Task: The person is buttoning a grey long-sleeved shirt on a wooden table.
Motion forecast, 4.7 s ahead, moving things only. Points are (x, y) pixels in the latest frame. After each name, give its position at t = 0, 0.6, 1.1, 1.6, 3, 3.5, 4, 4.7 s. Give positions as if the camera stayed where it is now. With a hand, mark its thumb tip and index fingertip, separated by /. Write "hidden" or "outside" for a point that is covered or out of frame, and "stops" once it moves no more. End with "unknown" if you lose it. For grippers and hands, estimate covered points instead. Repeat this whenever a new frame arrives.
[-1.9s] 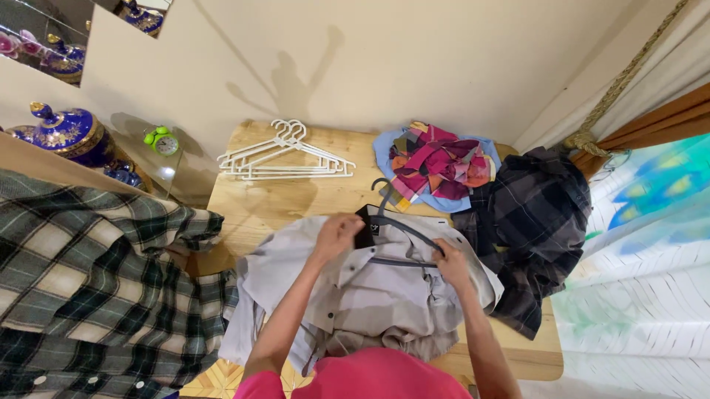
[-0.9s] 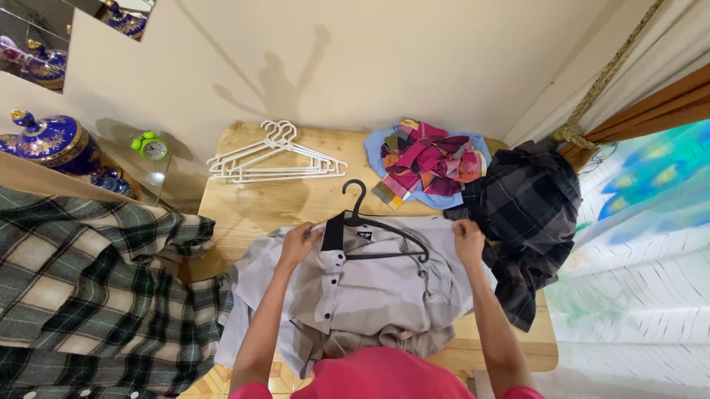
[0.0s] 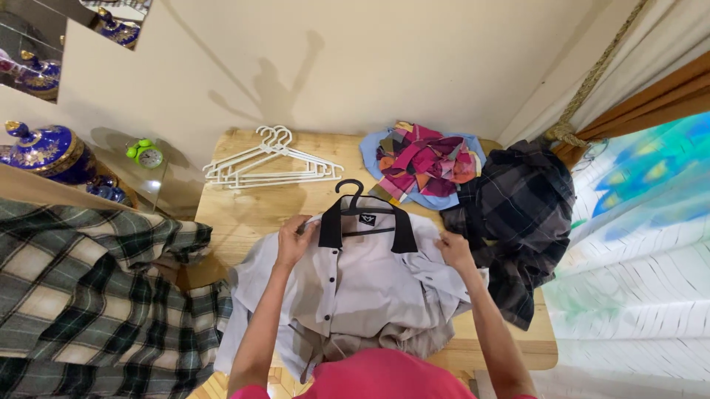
grey long-sleeved shirt with black collar: (361, 285) (364, 285) (368, 287) (373, 273) (375, 266) (376, 268) (373, 265) (371, 264)
dark grey plastic hanger: (356, 217) (363, 217) (376, 222) (377, 190) stops
left hand: (316, 223)/(311, 219) (324, 222)/(320, 217) (339, 221)/(333, 218) (337, 214)/(335, 202) (322, 258)/(321, 260) (344, 261)/(342, 260) (369, 252)/(354, 238) (348, 204)/(347, 208)
right hand: (432, 244)/(439, 234) (452, 234)/(465, 211) (431, 244)/(433, 230) (440, 199)/(445, 196) (479, 257)/(479, 253) (433, 276)/(436, 265) (392, 246)/(406, 244) (421, 218)/(422, 224)

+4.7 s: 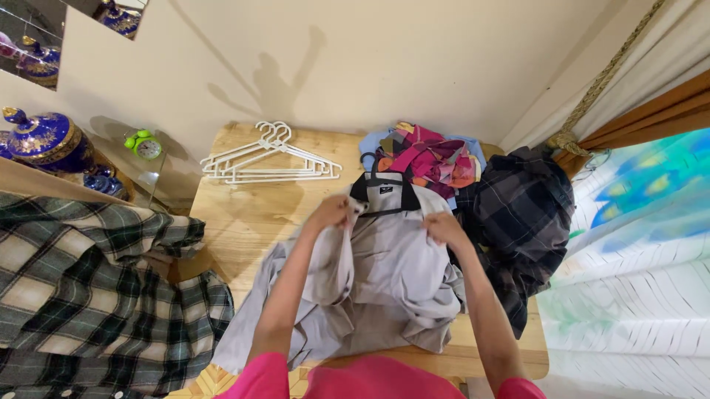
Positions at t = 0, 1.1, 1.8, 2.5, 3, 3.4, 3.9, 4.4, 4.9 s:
left hand: (350, 207)/(348, 211) (358, 287)/(347, 268) (362, 276)/(360, 276) (368, 263)/(362, 263) (359, 267)/(358, 261) (368, 268)/(361, 266) (361, 270)/(353, 261) (353, 283)/(348, 273) (351, 289)/(352, 275)
right hand: (423, 223)/(424, 229) (410, 284)/(412, 278) (420, 273)/(420, 273) (389, 296)/(395, 291) (392, 293)/(397, 275) (384, 296)/(397, 286) (395, 288)/(399, 281) (409, 267)/(408, 264) (419, 230)/(416, 230)

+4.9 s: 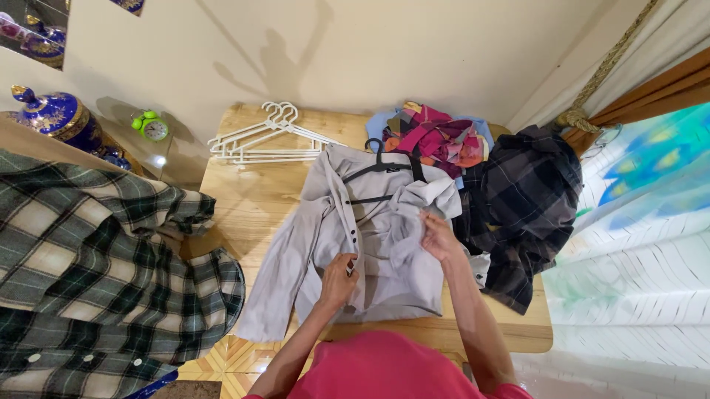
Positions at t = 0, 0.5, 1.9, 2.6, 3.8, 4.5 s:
left hand: (354, 271)/(355, 257) (368, 281)/(366, 272) (363, 244)/(360, 238) (359, 237)/(356, 235) (368, 231)/(367, 232) (370, 233)/(371, 234)
right hand: (422, 214)/(418, 214) (408, 237)/(406, 227) (398, 250)/(398, 244) (382, 230)/(384, 229) (375, 237)/(375, 233) (376, 238)/(377, 238)

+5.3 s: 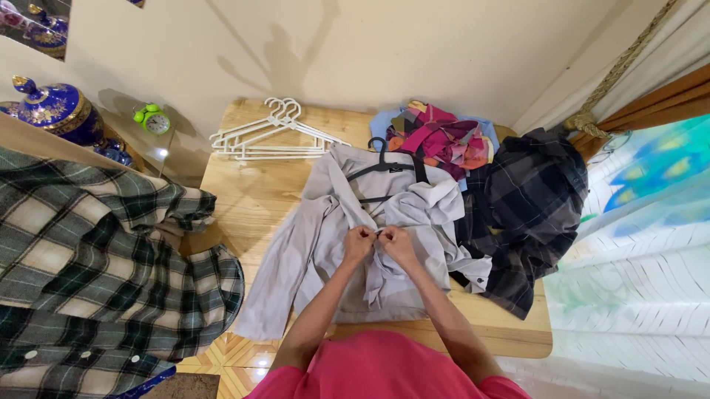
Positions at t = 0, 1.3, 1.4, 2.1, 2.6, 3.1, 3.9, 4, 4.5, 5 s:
left hand: (374, 233)/(373, 235) (362, 296)/(360, 283) (355, 306)/(350, 301) (343, 238)/(338, 216) (339, 236)/(337, 219) (351, 247)/(347, 242) stops
right hand: (381, 235)/(382, 238) (405, 201)/(408, 204) (401, 211)/(404, 211) (398, 243)/(403, 224) (399, 238)/(405, 228) (364, 240)/(378, 236) (381, 234)/(384, 232) (382, 233)/(384, 232) (382, 243)/(387, 241) (391, 242)/(393, 247)

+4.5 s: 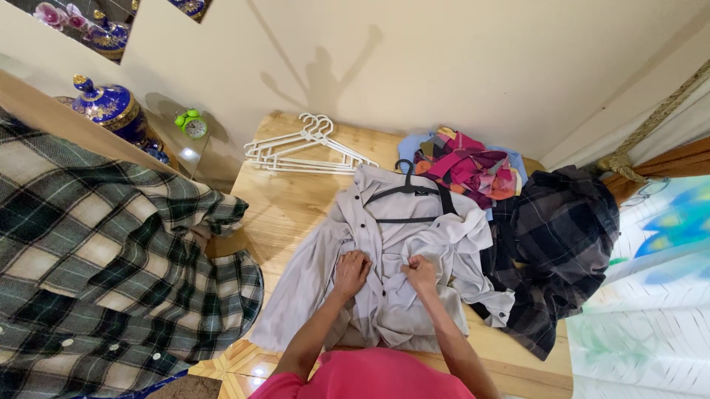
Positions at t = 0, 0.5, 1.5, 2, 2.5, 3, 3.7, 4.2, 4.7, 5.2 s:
left hand: (371, 263)/(366, 262) (370, 264)/(366, 262) (373, 265)/(369, 262) (373, 265)/(370, 262) (373, 265)/(370, 262) (381, 255)/(378, 255) (391, 253)/(393, 253) (393, 259)/(395, 258) (388, 265)/(389, 263) (385, 308)/(381, 304)
right hand: (403, 264)/(408, 263) (412, 264)/(414, 270) (418, 274)/(417, 269) (419, 277)/(420, 282) (418, 266)/(419, 268) (410, 261)/(412, 262) (401, 259)/(400, 258) (398, 267)/(398, 267) (396, 271)/(395, 273) (414, 262)/(419, 263)

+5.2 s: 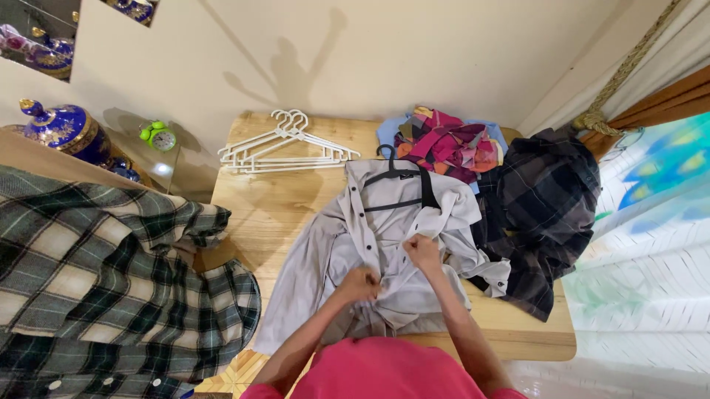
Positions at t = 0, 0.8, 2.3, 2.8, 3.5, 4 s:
left hand: (382, 292)/(377, 288) (365, 243)/(362, 241) (390, 238)/(391, 232) (391, 235)/(394, 238) (388, 237)/(387, 236) (387, 236)/(389, 233)
right hand: (404, 242)/(409, 243) (406, 247)/(409, 250) (397, 236)/(397, 234) stops

